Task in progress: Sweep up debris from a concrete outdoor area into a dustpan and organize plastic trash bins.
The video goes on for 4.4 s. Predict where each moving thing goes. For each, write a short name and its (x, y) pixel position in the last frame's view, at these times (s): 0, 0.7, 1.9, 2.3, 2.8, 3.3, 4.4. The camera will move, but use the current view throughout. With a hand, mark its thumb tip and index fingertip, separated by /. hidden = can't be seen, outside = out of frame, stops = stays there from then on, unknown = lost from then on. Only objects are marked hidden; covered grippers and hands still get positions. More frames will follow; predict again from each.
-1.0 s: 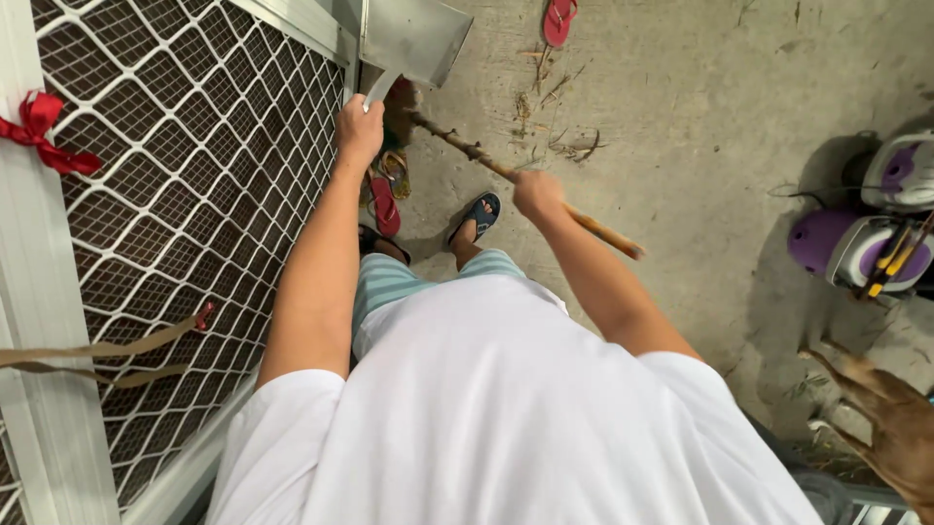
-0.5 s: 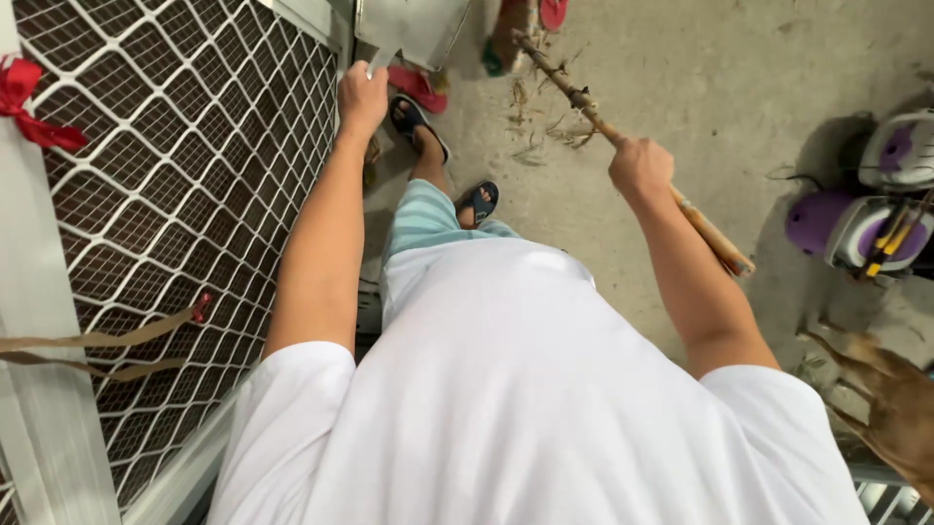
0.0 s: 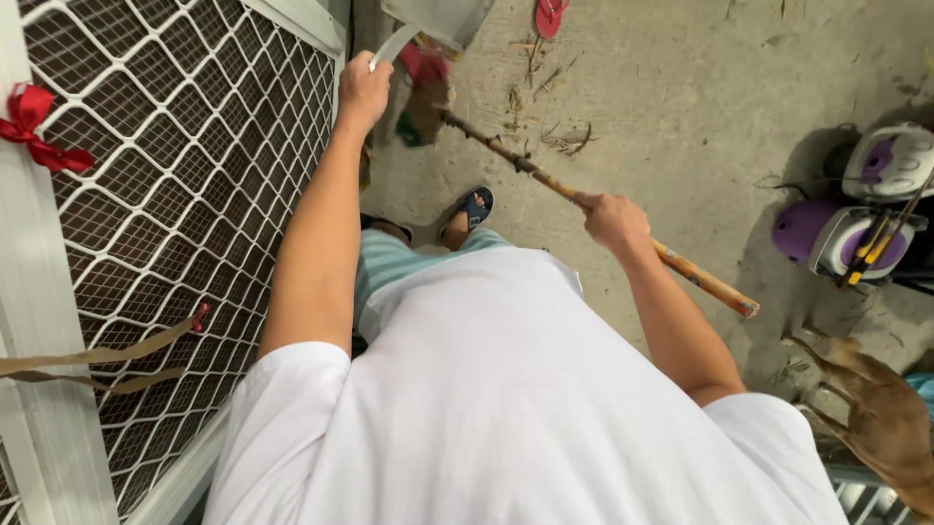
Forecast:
metal dustpan: (438, 19) (383, 40) (403, 39) (396, 36) (407, 2) outside outside
wooden-handled broom with red and green bristles: (569, 194) (530, 205) (601, 227) (600, 99) outside outside (605, 111)
left hand: (384, 60)/(378, 72) (346, 84)/(341, 91) (363, 72)/(359, 80) (365, 70)/(355, 82) (373, 24)/(361, 38) outside outside
right hand: (589, 207)/(577, 192) (544, 227)/(528, 205) (608, 246)/(596, 225) (617, 125)/(602, 103) outside (637, 15)/(631, 9) (599, 159)/(593, 157)

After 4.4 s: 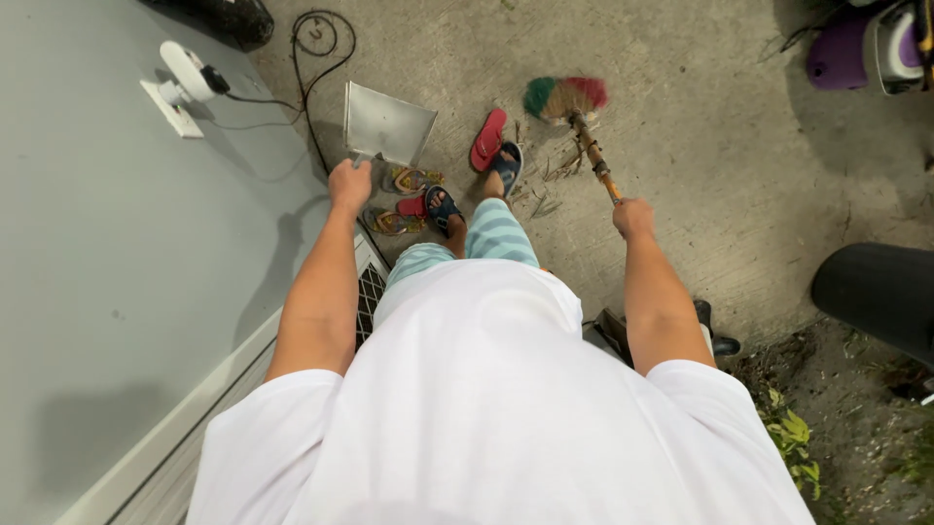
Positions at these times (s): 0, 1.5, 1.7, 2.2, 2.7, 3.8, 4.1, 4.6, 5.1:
metal dustpan: (387, 125) (404, 180) (414, 181) (432, 178) (434, 174) (593, 57) (580, 42) (578, 8) outside
wooden-handled broom with red and green bristles: (600, 166) (617, 185) (617, 212) (645, 245) (629, 235) (648, 252) (574, 208) (566, 255) (533, 222)
pile of dry leaves and twigs: (552, 172) (532, 176) (543, 174) (561, 191) (566, 184) (599, 161) (579, 140) (583, 124) (604, 95)
left hand: (364, 159)/(356, 167) (389, 215)/(382, 221) (400, 213)/(392, 221) (411, 218)/(403, 224) (407, 203)/(398, 207) (543, 71)/(527, 68) (542, 32)/(528, 26) outside outside
right hand: (624, 206)/(616, 204) (632, 204)/(621, 195) (641, 232)/(623, 212) (655, 256)/(639, 240) (636, 245)/(632, 244) (621, 269)/(624, 265) (563, 222)/(557, 225) (545, 253)/(549, 254) (519, 229)/(523, 230)

